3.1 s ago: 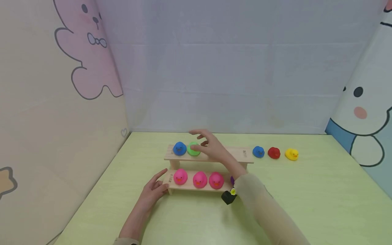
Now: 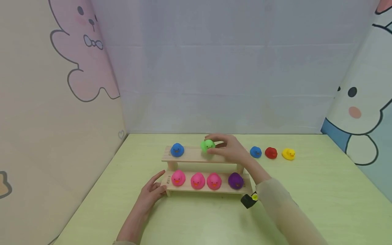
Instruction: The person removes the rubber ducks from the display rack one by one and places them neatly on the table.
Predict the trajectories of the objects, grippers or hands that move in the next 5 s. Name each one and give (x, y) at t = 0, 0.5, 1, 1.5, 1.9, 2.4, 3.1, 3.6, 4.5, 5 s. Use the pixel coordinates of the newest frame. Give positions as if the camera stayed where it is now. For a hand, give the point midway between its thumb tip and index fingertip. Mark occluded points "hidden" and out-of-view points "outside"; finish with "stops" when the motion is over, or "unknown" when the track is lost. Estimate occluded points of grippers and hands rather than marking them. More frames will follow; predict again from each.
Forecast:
green rubber duck: (208, 146) (223, 142) (246, 136) (258, 150) (260, 157) (259, 166) stops
right hand: (205, 146) (222, 141) (245, 136) (256, 148) (258, 155) (258, 165) stops

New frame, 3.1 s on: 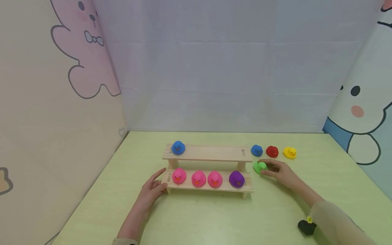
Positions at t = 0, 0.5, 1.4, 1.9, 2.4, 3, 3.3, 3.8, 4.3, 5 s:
right hand: (259, 166) (259, 166) (259, 166) (259, 166) (259, 166) (260, 166) (261, 160) (258, 139) (234, 134) (191, 137)

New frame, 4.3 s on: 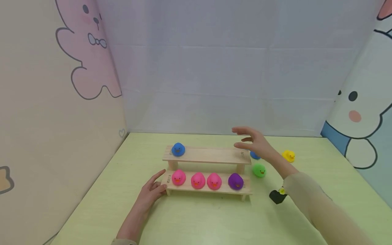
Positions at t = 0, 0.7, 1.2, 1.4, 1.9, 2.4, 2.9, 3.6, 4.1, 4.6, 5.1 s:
blue rubber duck: (178, 150) (178, 150) (178, 150) (178, 150) (178, 149) (177, 150) (177, 150) (177, 150) (178, 148) (188, 145) (207, 150)
right hand: (233, 137) (191, 139) (177, 143) (176, 143) (174, 148) (174, 148) (174, 148) (174, 148) (175, 146) (183, 143) (205, 148)

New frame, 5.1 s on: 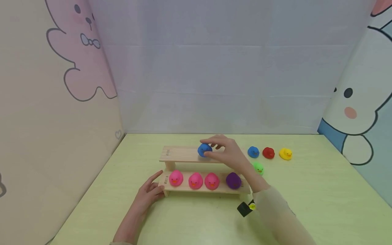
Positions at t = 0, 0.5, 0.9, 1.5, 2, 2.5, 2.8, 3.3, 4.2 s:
blue rubber duck: (205, 150) (232, 150) (248, 155) (267, 158) (272, 162) (274, 167) stops
right hand: (202, 148) (232, 150) (250, 154) (267, 158) (273, 163) (275, 166) (274, 170) stops

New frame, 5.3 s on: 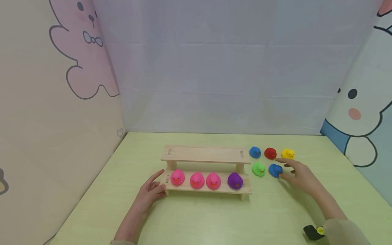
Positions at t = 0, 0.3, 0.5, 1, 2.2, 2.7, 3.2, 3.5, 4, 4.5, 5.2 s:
purple rubber duck: (235, 181) (235, 181) (235, 181) (235, 181) (235, 181) (235, 181) (236, 183) (241, 183) (256, 175) (277, 164) (289, 156)
right hand: (276, 168) (275, 165) (273, 164) (259, 166) (234, 182) (234, 183) (236, 186) (241, 186) (259, 178) (281, 167) (292, 157)

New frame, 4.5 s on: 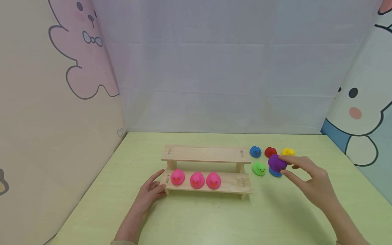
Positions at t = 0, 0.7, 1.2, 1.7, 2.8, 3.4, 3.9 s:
purple rubber duck: (277, 163) (289, 156) (292, 158) (292, 164) (296, 169) stops
right hand: (282, 166) (292, 157) (295, 157) (294, 162) (297, 168) stops

